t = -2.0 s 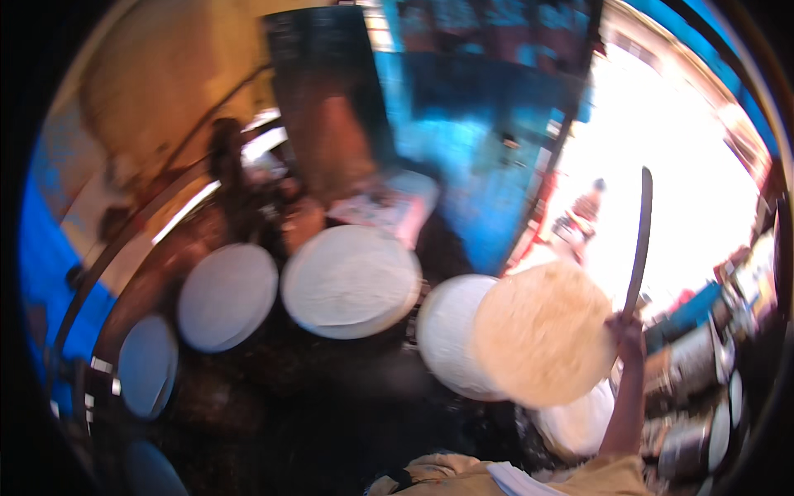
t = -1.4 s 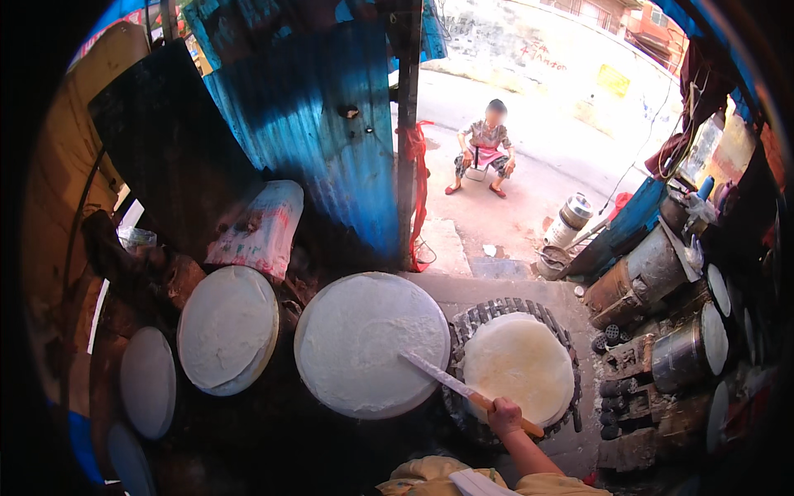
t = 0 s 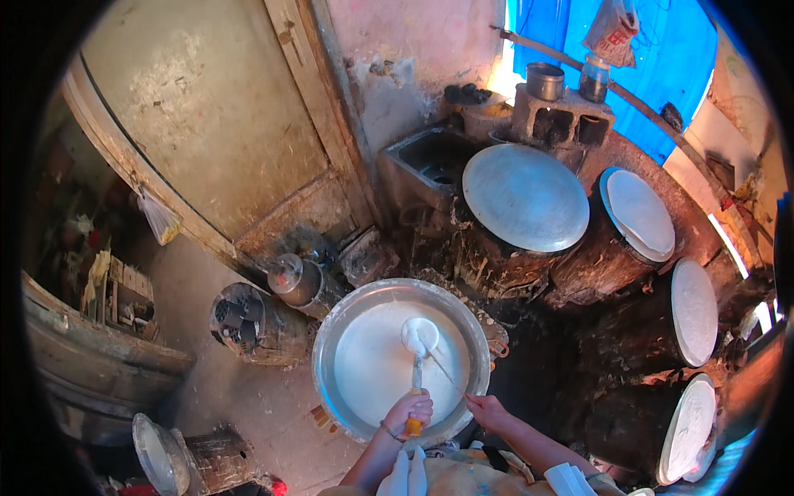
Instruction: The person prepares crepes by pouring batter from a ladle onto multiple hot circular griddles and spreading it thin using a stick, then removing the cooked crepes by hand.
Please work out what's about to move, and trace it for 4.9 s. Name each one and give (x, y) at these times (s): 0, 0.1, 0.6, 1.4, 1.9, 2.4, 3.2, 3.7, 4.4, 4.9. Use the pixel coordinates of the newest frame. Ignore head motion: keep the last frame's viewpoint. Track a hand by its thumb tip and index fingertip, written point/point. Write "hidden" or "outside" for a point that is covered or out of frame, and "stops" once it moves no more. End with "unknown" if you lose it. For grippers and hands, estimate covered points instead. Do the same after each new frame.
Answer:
long flat wooden spreading stick: (454, 383) (451, 376) (427, 335) (450, 338) (563, 229) (568, 240) (552, 219) (543, 211) (553, 198) (545, 201)
metal ladle with yellow handle: (417, 370) (411, 363) (335, 341) (382, 374) (553, 207) (548, 191) (496, 176) (464, 219) (437, 234) (452, 227)
left hand: (426, 396)/(423, 395) (421, 394)/(422, 390) (381, 432)/(375, 408) (390, 408)/(397, 399) (560, 249)/(554, 234) (539, 220)/(537, 204) (496, 211)/(491, 195) (478, 272)/(465, 253) (477, 299)/(463, 282) (486, 295)/(470, 275)
right hand: (467, 402)/(463, 395) (468, 398)/(462, 389) (481, 386)/(469, 356) (482, 377)/(481, 361) (568, 280)/(572, 270) (566, 253)/(565, 250) (551, 224)/(550, 224) (550, 211)/(549, 211) (568, 209)/(564, 207) (568, 209)/(563, 208)

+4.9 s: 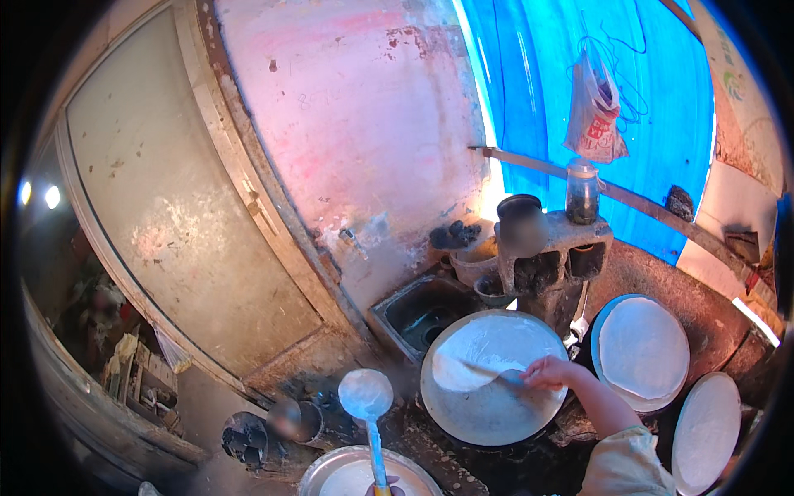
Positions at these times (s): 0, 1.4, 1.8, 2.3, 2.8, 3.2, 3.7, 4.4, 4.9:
long flat wooden spreading stick: (510, 378) (491, 418) (448, 440) (481, 448) (539, 429) (543, 365) (530, 424) (524, 436) (483, 404)
metal ladle with yellow handle: (375, 444) (358, 490) outside outside (357, 494) (364, 489) (401, 480) (482, 419) (439, 432)
left hand: outside/(392, 483) outside outside outside outside outside outside (501, 450)/(491, 441) (454, 458)/(448, 468)
right hand: (535, 384)/(532, 381) (513, 431)/(508, 424) (445, 459)/(443, 457) (481, 472)/(481, 466) (542, 461)/(541, 453) (546, 401)/(550, 390) (522, 446)/(526, 433) (522, 468)/(520, 456) (497, 451)/(496, 434)

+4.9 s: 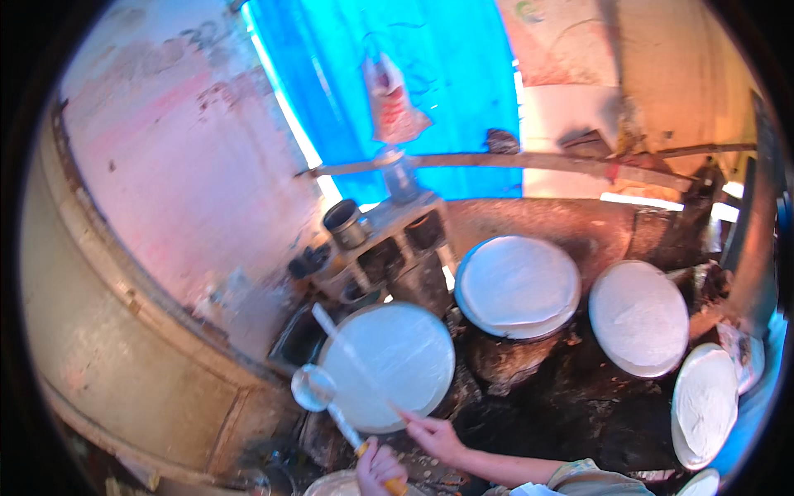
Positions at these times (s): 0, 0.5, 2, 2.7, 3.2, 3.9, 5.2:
long flat wooden spreading stick: (378, 391) (434, 357) (661, 416) (698, 442) (672, 460) (680, 462) (510, 318)
metal ladle with yellow handle: (344, 427) (341, 459) (585, 398) (577, 413) (613, 408) (636, 385) (386, 437)
left hand: (371, 445)/(369, 455) (354, 484)/(359, 489) (562, 435)/(579, 429) (554, 456)/(567, 449) (585, 442)/(599, 438) (619, 403)/(635, 397) (414, 469)/(419, 463)
right hand: (413, 426)/(406, 412) (460, 372)/(448, 361) (661, 443)/(666, 436) (688, 451)/(696, 447) (657, 487)/(668, 477) (665, 486)/(674, 477) (527, 315)/(525, 313)

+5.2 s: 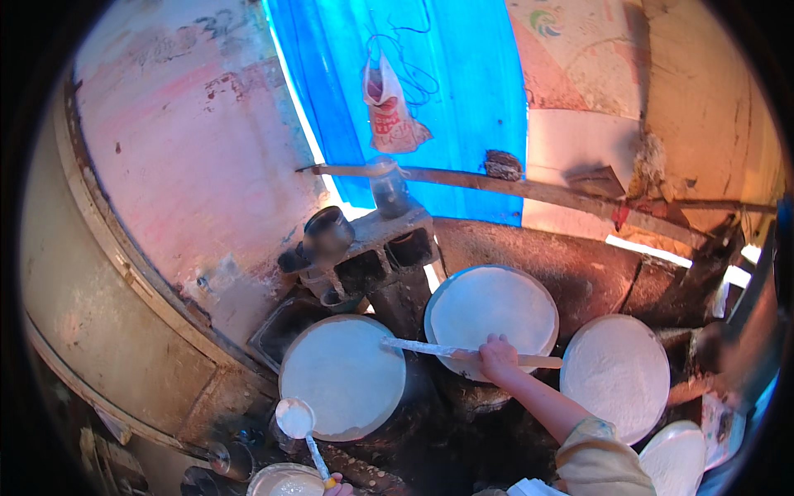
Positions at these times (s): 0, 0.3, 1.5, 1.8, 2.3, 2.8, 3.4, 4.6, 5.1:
long flat wooden spreading stick: (469, 355) (489, 293) hidden hidden hidden hidden outside outside (341, 480)
metal ladle with yellow handle: (313, 449) (325, 444) outside outside outside outside outside outside (281, 492)
thin round crepe: (493, 315) (487, 286) hidden hidden hidden hidden hidden hidden hidden
left hand: (333, 483)/(337, 479) (342, 471)/(344, 477) outside outside outside outside outside outside outside
right hand: (487, 355)/(486, 352) (526, 321)/(525, 316) unknown

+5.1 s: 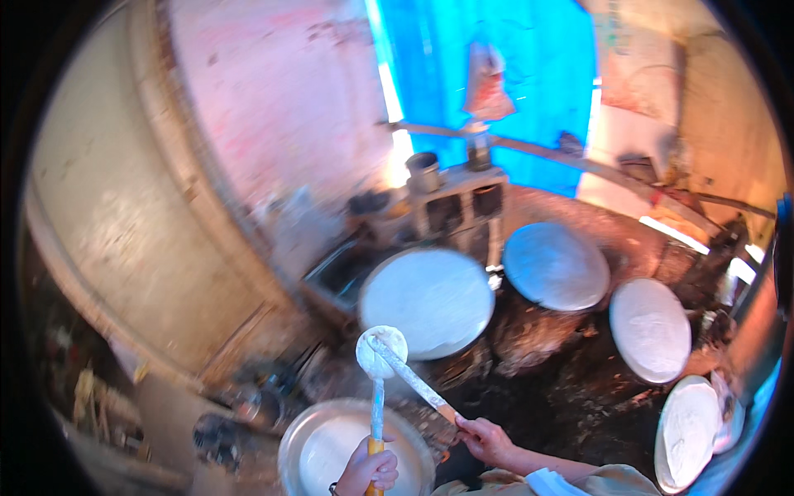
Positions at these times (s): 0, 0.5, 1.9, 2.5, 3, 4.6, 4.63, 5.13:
long flat wooden spreading stick: (432, 397) (590, 312) (579, 289) (579, 270) (566, 275) (573, 297) (570, 297) (597, 290)
metal ladle with yellow handle: (377, 407) (586, 280) (530, 249) (499, 268) (477, 265) (473, 270) (473, 270) (495, 277)
left hand: (390, 453)/(394, 440) (586, 311)/(581, 300) (529, 274)/(525, 261) (507, 316)/(502, 311) (490, 313)/(485, 303) (492, 314)/(490, 319) (493, 315)/(490, 319) (510, 321)/(506, 323)
right hand: (464, 435)/(461, 422) (583, 346)/(588, 337) (571, 291)/(571, 289) (578, 282)/(578, 282) (582, 286)/(580, 285) (604, 298)/(596, 300) (605, 296)/(598, 297) (614, 295)/(609, 295)

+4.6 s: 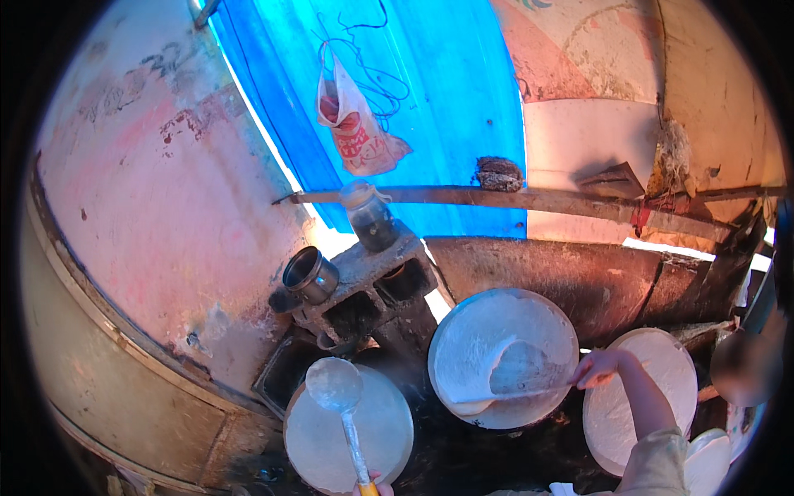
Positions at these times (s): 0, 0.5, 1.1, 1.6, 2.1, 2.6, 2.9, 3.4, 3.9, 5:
long flat wooden spreading stick: (527, 394) (565, 375) (458, 429) (494, 439) (552, 423) (533, 411) (543, 416) (526, 422) (533, 424) (494, 398)
metal ladle with yellow handle: (352, 440) (383, 444) (360, 480) (355, 488) (377, 473) (431, 472) (423, 468) (427, 465) (495, 392) (429, 413)
left hand: outside/(379, 495) outside outside outside outside outside outside/(432, 494) outside/(435, 492) (509, 433)/(500, 418) (428, 432)/(428, 434)
right hand: (575, 386)/(567, 383) (588, 381)/(583, 377) (456, 447)/(457, 436) (502, 466)/(505, 456) (551, 454)/(551, 446) (522, 428)/(527, 416) (532, 427)/(535, 416) (531, 433)/(529, 435) (549, 448)/(546, 447) (517, 430)/(518, 410)

